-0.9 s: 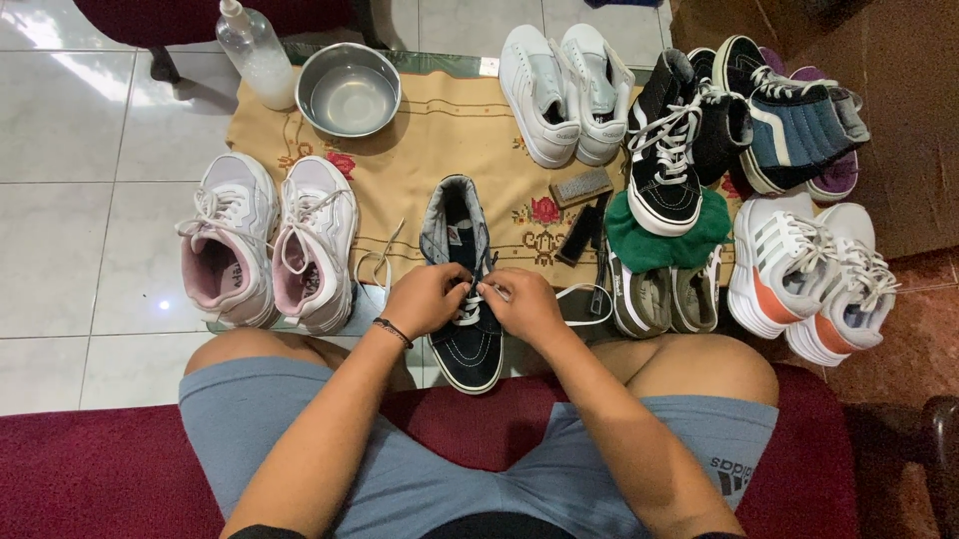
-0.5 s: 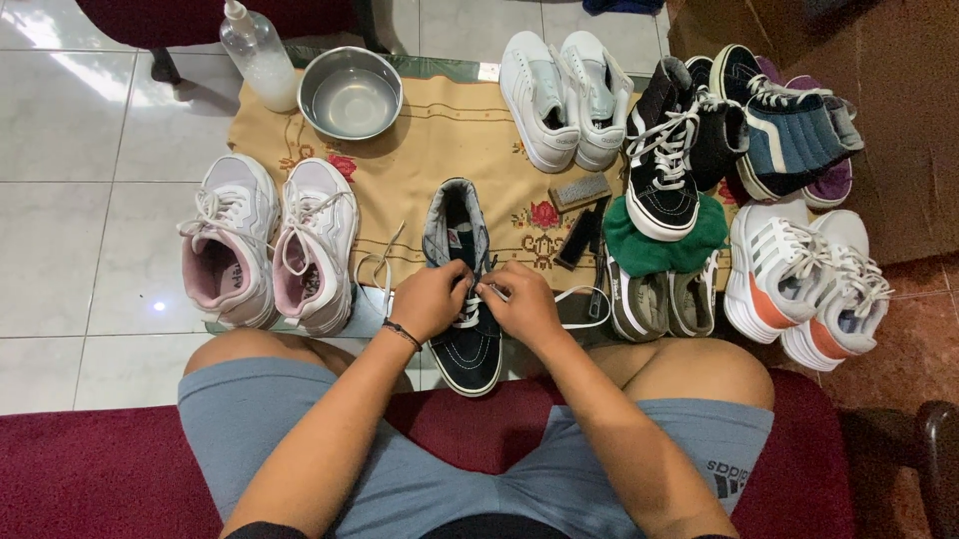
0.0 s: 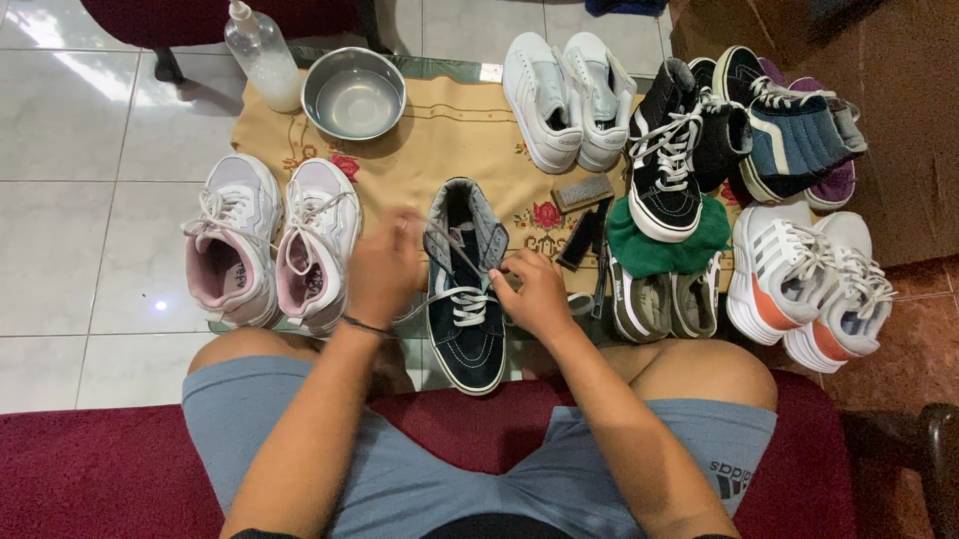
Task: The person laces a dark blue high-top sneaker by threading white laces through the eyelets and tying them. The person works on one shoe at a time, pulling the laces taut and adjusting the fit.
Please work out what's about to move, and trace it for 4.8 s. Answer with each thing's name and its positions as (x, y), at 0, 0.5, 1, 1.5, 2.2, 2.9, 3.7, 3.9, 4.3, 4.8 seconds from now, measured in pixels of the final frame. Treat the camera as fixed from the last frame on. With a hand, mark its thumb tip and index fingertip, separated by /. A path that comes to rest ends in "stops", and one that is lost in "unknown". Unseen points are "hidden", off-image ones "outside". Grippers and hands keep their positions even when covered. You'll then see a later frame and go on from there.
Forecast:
white shoelace: (466, 295) (464, 295) (466, 298) (450, 273) (465, 293) (471, 304) (471, 300) (470, 300) (474, 297) (474, 281)
left hand: (404, 233)/(406, 222) (442, 257)/(441, 244) (457, 253)/(455, 254) (270, 172)/(280, 164) (439, 249)/(440, 232) (467, 283)/(469, 271) (469, 272)/(468, 270) (468, 272)/(465, 270) (472, 272)/(463, 267) (476, 294)/(469, 288)
right hand: (493, 275)/(500, 273) (493, 273)/(498, 272) (494, 274)/(499, 273) (491, 273)/(497, 275) (490, 281)/(490, 278) (481, 289)/(480, 287) (486, 285)/(482, 287) stops

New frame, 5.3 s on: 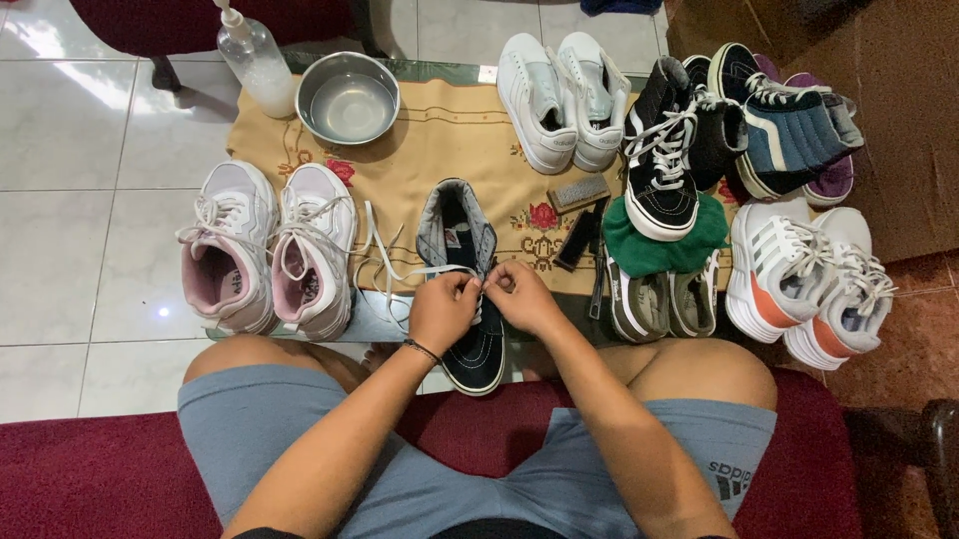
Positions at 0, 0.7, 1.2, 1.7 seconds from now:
left hand: (475, 280)/(476, 285) (472, 274)/(472, 279) (467, 275)/(469, 283) (460, 249)/(458, 252)
right hand: (487, 288)/(491, 286) (481, 296)/(487, 291) (470, 322)/(488, 286) (472, 322)/(486, 281)

